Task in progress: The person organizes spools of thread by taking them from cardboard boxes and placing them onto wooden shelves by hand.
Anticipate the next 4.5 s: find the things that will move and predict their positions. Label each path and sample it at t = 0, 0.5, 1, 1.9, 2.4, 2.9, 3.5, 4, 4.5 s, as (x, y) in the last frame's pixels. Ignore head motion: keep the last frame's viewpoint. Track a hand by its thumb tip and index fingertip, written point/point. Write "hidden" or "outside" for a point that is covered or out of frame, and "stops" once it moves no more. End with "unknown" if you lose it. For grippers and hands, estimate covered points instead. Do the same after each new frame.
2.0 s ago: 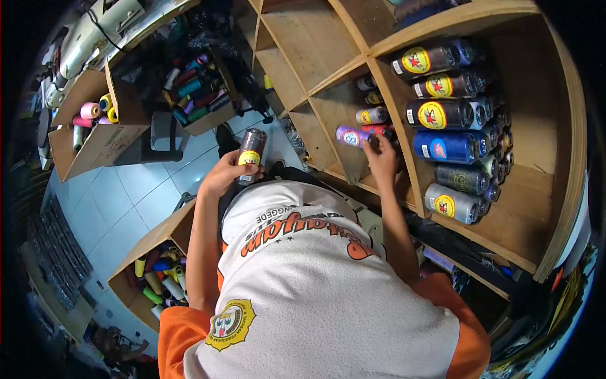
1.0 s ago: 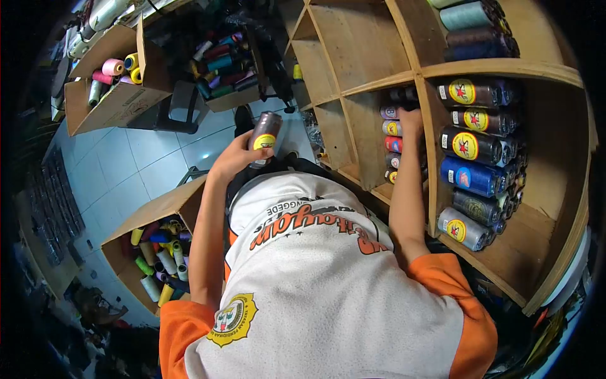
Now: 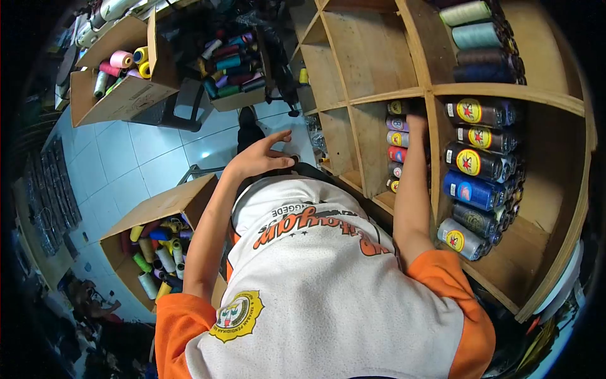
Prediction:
light pink thread spool: (121, 60) (121, 60) (121, 60) (120, 59) (135, 35) outside (457, 9) stops
pale yellow spool with blue core: hidden hidden hidden hidden hidden hidden (113, 26) outside (470, 37)
left hand: (291, 162)/(289, 131) (281, 157)/(277, 131) (236, 100)/(237, 93) (126, 55)/(126, 67) (133, 39)/(128, 46) (143, 58)/(138, 48) (106, 37)/(107, 28) outside (383, 43)/outside
right hand: (401, 100)/(414, 96) (398, 98)/(410, 93) (386, 108)/(395, 103) (314, 68)/(314, 68) (193, 26)/(194, 2) outside (445, 0)/(459, 13) outside/(461, 15) (451, 25)/(470, 42)

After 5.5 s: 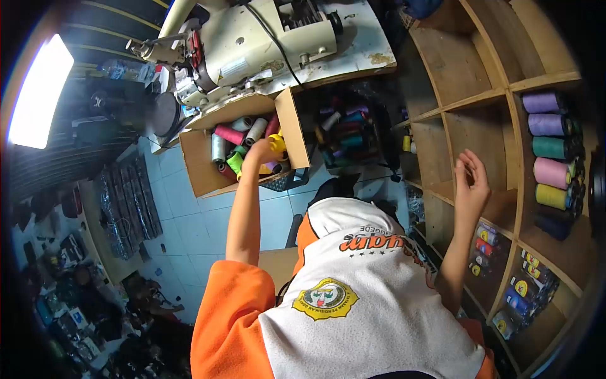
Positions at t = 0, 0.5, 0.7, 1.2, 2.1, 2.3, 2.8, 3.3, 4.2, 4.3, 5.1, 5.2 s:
thick bright yellow thread spool: (276, 144) (267, 132) (249, 106) (553, 227) (544, 229) stops
mustard yellow thread spool: hidden hidden hidden hidden hidden hidden hidden hidden (474, 189) (509, 201) (550, 211) (549, 212)
lavender thread spool: (272, 165) (272, 165) (272, 165) (272, 165) (272, 165) (272, 165) (272, 165) (271, 154) (482, 162) (490, 166) (553, 194) (554, 198)
left hand: (280, 157)/(275, 144) (264, 135)/(254, 129) (231, 110)/(230, 100) (550, 244)/(564, 217) (531, 230)/(545, 212) (505, 192)/(513, 181) (266, 149)/(276, 143) (255, 173)/(265, 148) (479, 160)/(475, 170) (491, 159)/(488, 169) (547, 205)/(555, 181) (545, 205)/(559, 185)
right hand: (461, 162)/(466, 152) (437, 167)/(442, 154) (431, 170)/(435, 158) (452, 234)/(461, 225) (452, 239)/(460, 230) (440, 227)/(446, 218) (410, 187)/(411, 174) (406, 193)/(408, 181) (475, 203)/(495, 190) (498, 207)/(519, 205) (533, 214)/(534, 221) (531, 214)/(533, 220)

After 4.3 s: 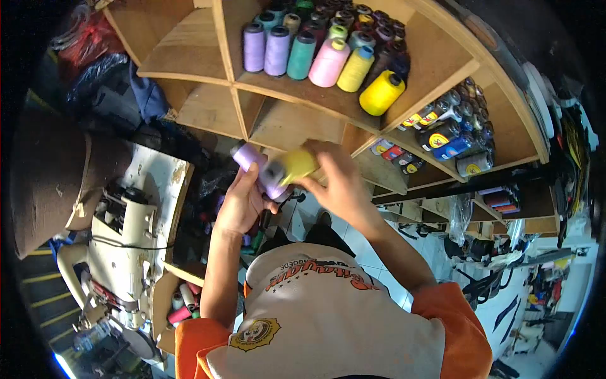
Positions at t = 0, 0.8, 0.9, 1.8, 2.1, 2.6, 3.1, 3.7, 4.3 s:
mustard yellow thread spool: (292, 167) (362, 84) (362, 85) (358, 90) stops
lavender thread spool: (258, 169) (338, 79) (344, 78) (336, 81) stops
light gray thread spool: (187, 296) (187, 296) (187, 296) (187, 296) (187, 296) (179, 300) (213, 275) (309, 156) (351, 92)
slim hot pink thread spool: (179, 315) (179, 315) (179, 315) (179, 315) (179, 315) (179, 315) (179, 315) (172, 324) (279, 230)
left hand: (253, 164)/(271, 162) (347, 92)/(327, 69) (348, 91)/(332, 66) (304, 131)/(294, 125) (157, 276)/(159, 277) (185, 306)/(180, 311) (169, 304)/(169, 302) (163, 324)/(171, 328) (281, 238)/(262, 230)
right hand: (300, 176)/(309, 149) (356, 108)/(364, 110) (355, 111)/(362, 111) (322, 170)/(325, 161) (316, 228)/(317, 226) (298, 210)/(295, 205) (214, 282)/(197, 267) (306, 156)/(312, 140) (347, 91)/(357, 86)

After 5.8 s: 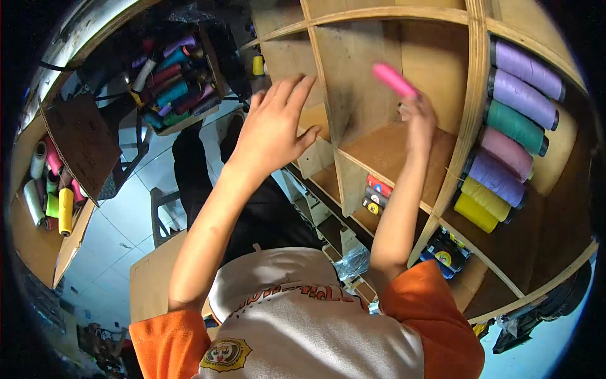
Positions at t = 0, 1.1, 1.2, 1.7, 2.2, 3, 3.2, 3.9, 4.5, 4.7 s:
slim hot pink thread spool: (395, 81) (413, 101) stops
pale blue thread spool: (34, 202) (34, 202) (34, 202) (36, 214) (29, 211) (204, 93) (287, 72) (415, 86) stops
slim golden yellow thread spool: (65, 210) (65, 210) (65, 210) (65, 210) (65, 210) (63, 207) (62, 206) (206, 191) (249, 176) (284, 155)
left hand: (311, 128)/(313, 75) (148, 206)/(137, 188) (45, 251)/(33, 247) unknown
right hand: (410, 94)/(411, 89) (370, 66)/(376, 64) (286, 75)/(286, 66) (206, 123)/(199, 110) (95, 169)/(90, 140) (256, 88)/(239, 68) (333, 86)/(323, 68) (421, 81)/(429, 88) (415, 73)/(420, 76) (326, 142)/(306, 112)

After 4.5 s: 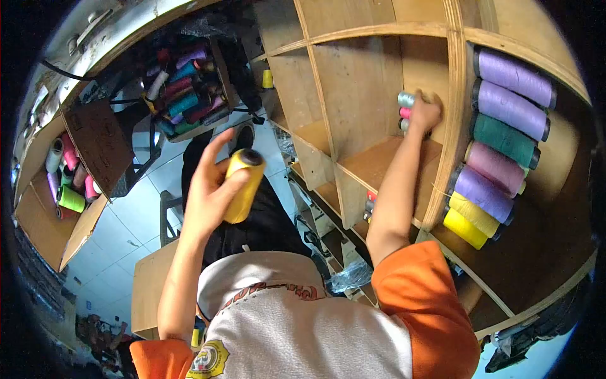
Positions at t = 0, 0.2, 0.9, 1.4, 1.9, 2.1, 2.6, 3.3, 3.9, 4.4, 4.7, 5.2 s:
slim golden yellow thread spool: (242, 186) (275, 169) (410, 86) stops
lime green thread spool: (72, 199) (72, 199) (72, 199) (72, 199) (72, 199) (74, 207) (83, 195) (399, 82) (411, 70) stops
gray-blue thread spool: (54, 153) (54, 153) (54, 153) (54, 153) (54, 153) (54, 153) (54, 153) (37, 169) (157, 202) (290, 113) (385, 70) (408, 57)
left hand: (248, 172)/(231, 132) (293, 160)/(258, 109) (208, 188)/(174, 155) (64, 224)/(63, 211) (72, 192)/(57, 185) (70, 197)/(57, 194) (66, 224)/(63, 200) (43, 179)/(33, 171) (157, 219)/(127, 195) (284, 137)/(274, 107) (292, 137)/(276, 67) (213, 202)/(191, 160)
right hand: (412, 89)/(418, 91) (310, 159)/(293, 131) (416, 85)/(428, 89) (392, 65)/(412, 61) (241, 155)/(238, 141) (250, 145)/(249, 132) (93, 207)/(93, 166) (403, 83)/(419, 82) (414, 67)/(430, 71) (310, 130)/(302, 90) (396, 75)/(405, 72) (414, 46)/(429, 42)

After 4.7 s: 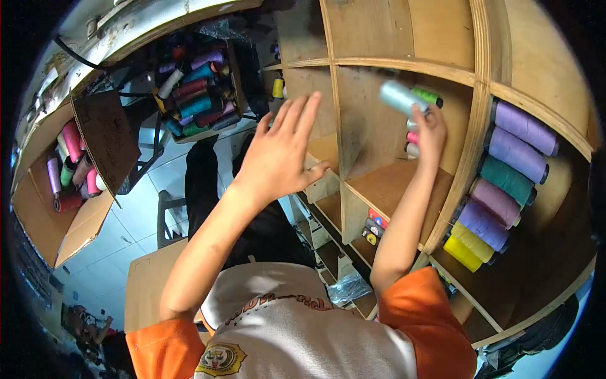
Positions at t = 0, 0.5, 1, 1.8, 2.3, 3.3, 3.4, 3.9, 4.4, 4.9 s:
gray-blue thread spool: (403, 99) (420, 82) hidden hidden hidden hidden hidden hidden hidden hidden
maroon thread spool: (80, 136) (80, 136) (80, 136) (61, 183) (167, 172) hidden hidden hidden hidden hidden
thick hot pink thread spool: (73, 140) (73, 140) (73, 140) (73, 140) (67, 137) (103, 202) (118, 199) (298, 143) (408, 84) (405, 75)
left hand: (318, 161)/(314, 93) (227, 214)/(209, 171) (47, 221)/(46, 216) (71, 213)/(61, 190) (73, 141)/(69, 154) (107, 220)/(93, 197) (122, 222)/(105, 195) (302, 164)/(301, 138) (249, 183)/(222, 159) (139, 230)/(142, 231)
right hand: (414, 106)/(421, 103) (428, 73)/(442, 70) (423, 84)/(437, 84) (163, 186)/(161, 152) (188, 162)/(188, 138) (429, 76)/(438, 80) (428, 76)/(438, 80) (325, 178)/(324, 141) (416, 84)/(431, 84) (411, 71)/(425, 79)

